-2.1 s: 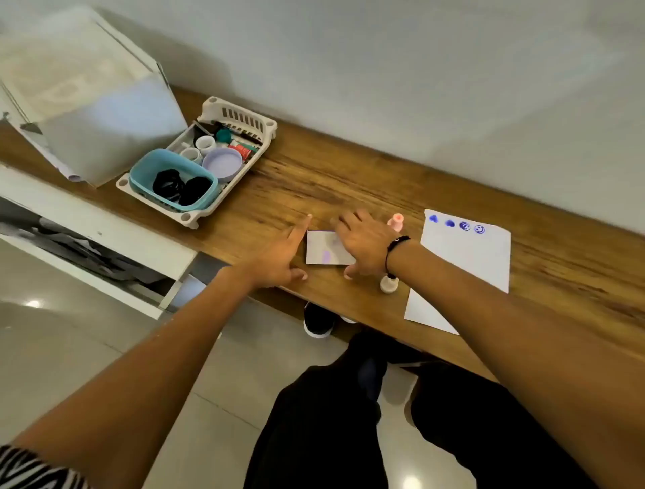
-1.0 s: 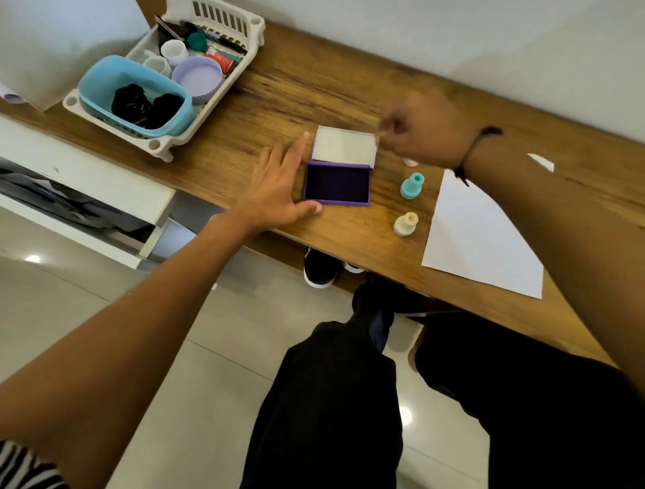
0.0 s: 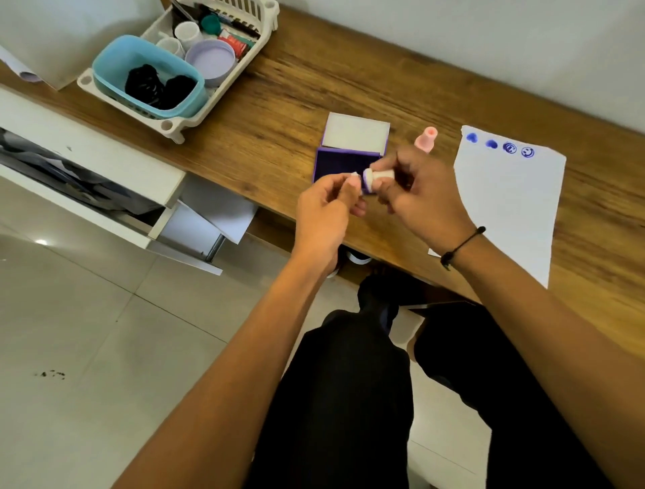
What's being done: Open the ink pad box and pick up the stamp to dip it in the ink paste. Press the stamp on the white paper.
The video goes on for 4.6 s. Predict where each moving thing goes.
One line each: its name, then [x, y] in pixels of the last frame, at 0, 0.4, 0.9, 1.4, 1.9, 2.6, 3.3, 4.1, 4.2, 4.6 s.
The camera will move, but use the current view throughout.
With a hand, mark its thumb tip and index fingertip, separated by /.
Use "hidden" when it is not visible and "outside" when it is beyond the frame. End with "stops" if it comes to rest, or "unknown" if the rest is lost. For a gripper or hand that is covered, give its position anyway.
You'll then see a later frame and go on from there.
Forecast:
cream stamp: [378, 179] [344, 158] [345, 162] hidden hidden hidden [524, 133] [554, 153] [553, 155] [544, 157]
cream stamp cap: [356, 178] [308, 159] [310, 158] [306, 157] [305, 157] [307, 158] [469, 160] [532, 177] stops
left hand: [353, 180]/[361, 179] [308, 161]/[311, 155] [311, 161]/[315, 155] [308, 157]/[307, 151] [312, 155]/[308, 153] [311, 158]/[308, 156] [476, 160]/[481, 151] [539, 180]/[534, 167] stops
right hand: [375, 176]/[372, 171] [350, 150]/[345, 145] [350, 157]/[347, 148] [338, 171]/[334, 158] [333, 165]/[335, 156] [332, 168]/[327, 156] [523, 124]/[518, 128] [560, 150]/[553, 144] [558, 152]/[552, 145] [550, 156]/[548, 146]

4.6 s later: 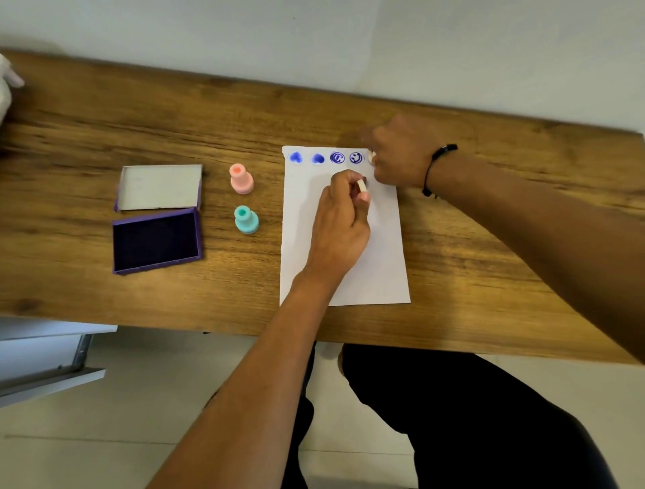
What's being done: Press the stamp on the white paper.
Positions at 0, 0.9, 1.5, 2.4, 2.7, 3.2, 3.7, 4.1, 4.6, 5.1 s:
cream stamp: [372, 157] [403, 91] [392, 142] [140, 241] [139, 237] [139, 231] [157, 246] [150, 234] [148, 248] [164, 184]
cream stamp cap: [362, 186] [337, 165] [326, 181] [61, 251] [82, 251] [87, 253] [90, 252] [90, 254] [87, 254] [74, 244]
left hand: [365, 190]/[357, 174] [344, 162]/[346, 158] [326, 177]/[329, 167] [66, 251]/[67, 240] [86, 252]/[87, 241] [89, 258]/[89, 243] [90, 258]/[89, 243] [92, 261]/[91, 243] [90, 261]/[87, 244] [75, 246]/[82, 228]
right hand: [376, 155]/[373, 145] [398, 91]/[399, 91] [387, 142]/[391, 140] [138, 237]/[131, 218] [139, 246]/[127, 225] [136, 229]/[134, 224] [156, 246]/[146, 225] [143, 242]/[152, 222] [143, 245]/[139, 226] [158, 180]/[154, 172]

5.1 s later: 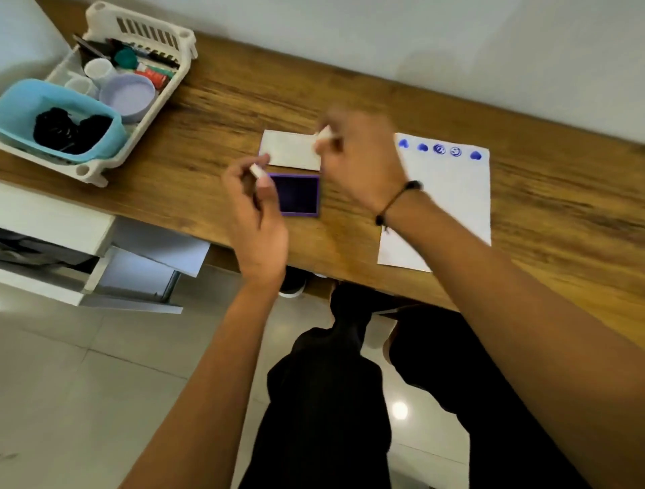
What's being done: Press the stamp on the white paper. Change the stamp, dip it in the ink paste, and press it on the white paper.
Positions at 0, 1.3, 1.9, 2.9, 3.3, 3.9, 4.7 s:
cream stamp: [322, 139] [402, 155] [402, 155] [410, 122] [442, 144] [407, 177] [360, 221]
cream stamp cap: [257, 171] [412, 188] [412, 187] [410, 185] [397, 176] [388, 181] [358, 228]
left hand: [262, 172]/[261, 161] [415, 187]/[411, 181] [415, 186]/[410, 181] [415, 185]/[412, 179] [402, 173]/[407, 162] [387, 180]/[395, 171] [328, 197]/[335, 186]
right hand: [323, 134]/[316, 129] [405, 146]/[403, 140] [403, 152]/[401, 143] [413, 117]/[414, 113] [435, 147]/[433, 145] [397, 170]/[396, 172] [350, 183]/[367, 173]

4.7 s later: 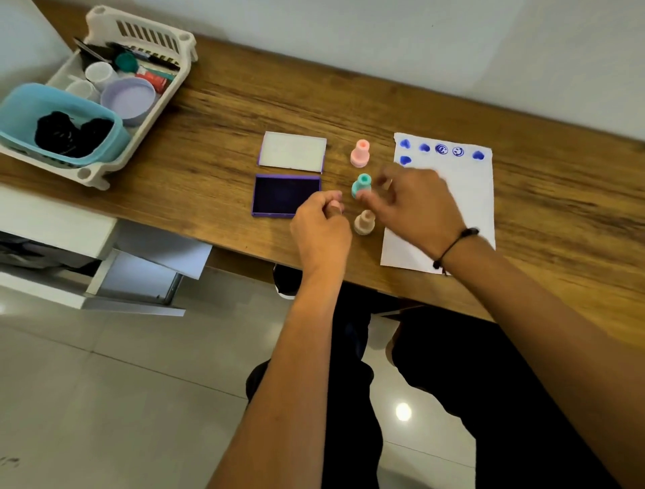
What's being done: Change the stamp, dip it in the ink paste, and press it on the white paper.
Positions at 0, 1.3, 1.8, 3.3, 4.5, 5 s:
teal stamp: [361, 184] [325, 170] [284, 189] hidden [324, 162] [446, 147]
teal stamp cap: [359, 194] [247, 183] [248, 182] [251, 185] [257, 166] [446, 198]
left hand: [332, 197]/[339, 186] [247, 182]/[252, 185] [244, 183]/[243, 180] [247, 186]/[247, 184] [259, 169]/[255, 164] [461, 195]/[448, 191]
right hand: [354, 183]/[371, 173] [320, 169]/[315, 157] [283, 184]/[282, 175] [266, 187]/[277, 179] [315, 160]/[316, 154] [449, 142]/[441, 140]

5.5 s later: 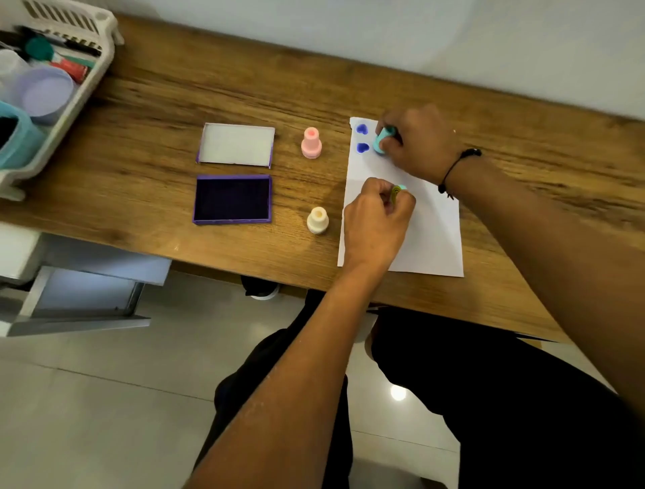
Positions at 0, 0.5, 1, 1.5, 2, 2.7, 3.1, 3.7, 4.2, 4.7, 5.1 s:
teal stamp: [384, 140] [380, 141] [382, 142] [415, 110] [379, 154] [311, 143] [250, 145] [248, 145] [229, 197] [230, 195] [421, 136]
teal stamp cap: [400, 188] [398, 187] [397, 188] [378, 167] [361, 163] [278, 158] [235, 171] [233, 169] [195, 205] [214, 212] [401, 178]
left hand: [403, 186]/[398, 186] [402, 183]/[393, 181] [405, 183]/[397, 183] [377, 164]/[384, 160] [359, 165]/[369, 155] [275, 156]/[284, 155] [228, 168]/[239, 167] [223, 166]/[234, 163] [179, 202]/[189, 204] [201, 207]/[211, 208] [406, 179]/[403, 177]
right hand: [384, 132]/[381, 128] [382, 138]/[378, 129] [388, 136]/[380, 132] [406, 114]/[408, 102] [372, 154]/[369, 144] [298, 140]/[297, 133] [237, 141]/[237, 133] [235, 139]/[233, 134] [228, 197]/[224, 181] [227, 194]/[222, 183] [422, 137]/[413, 135]

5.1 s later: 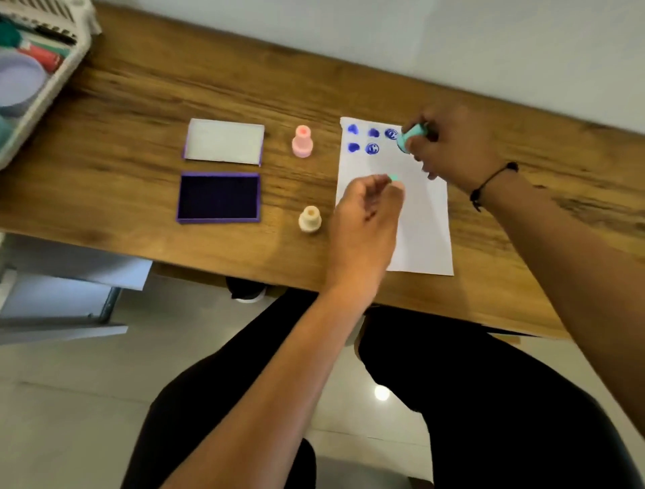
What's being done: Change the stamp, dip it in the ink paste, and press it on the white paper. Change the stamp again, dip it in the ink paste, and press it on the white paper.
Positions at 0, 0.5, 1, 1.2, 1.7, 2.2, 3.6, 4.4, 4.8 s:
teal stamp: [411, 137] [394, 144] [390, 143] [391, 143] [435, 67] [391, 136] [306, 178] stops
teal stamp cap: [394, 178] [383, 186] [382, 187] [385, 187] [384, 184] [364, 152] [308, 187] [308, 187] hidden
pink stamp: [302, 141] [302, 141] [302, 141] [302, 141] [302, 141] [302, 141] [300, 141] [241, 127] [223, 194]
pink stamp cap: [302, 151] [302, 151] [302, 151] [302, 151] [302, 151] [302, 151] [299, 150] [203, 167] [205, 223]
left hand: [400, 179]/[397, 177] [387, 185]/[386, 185] [387, 187]/[385, 185] [390, 185]/[387, 184] [390, 178]/[391, 181] [364, 152]/[374, 145] [260, 151]/[269, 140] [198, 152]/[201, 163] [194, 212]/[206, 217]
right hand: [412, 139]/[404, 136] [394, 138]/[387, 131] [393, 143]/[385, 136] [395, 140]/[386, 137] [429, 63]/[426, 56] [381, 139]/[374, 129] [276, 118]/[310, 114] [225, 122]/[217, 118] [217, 186]/[218, 177]

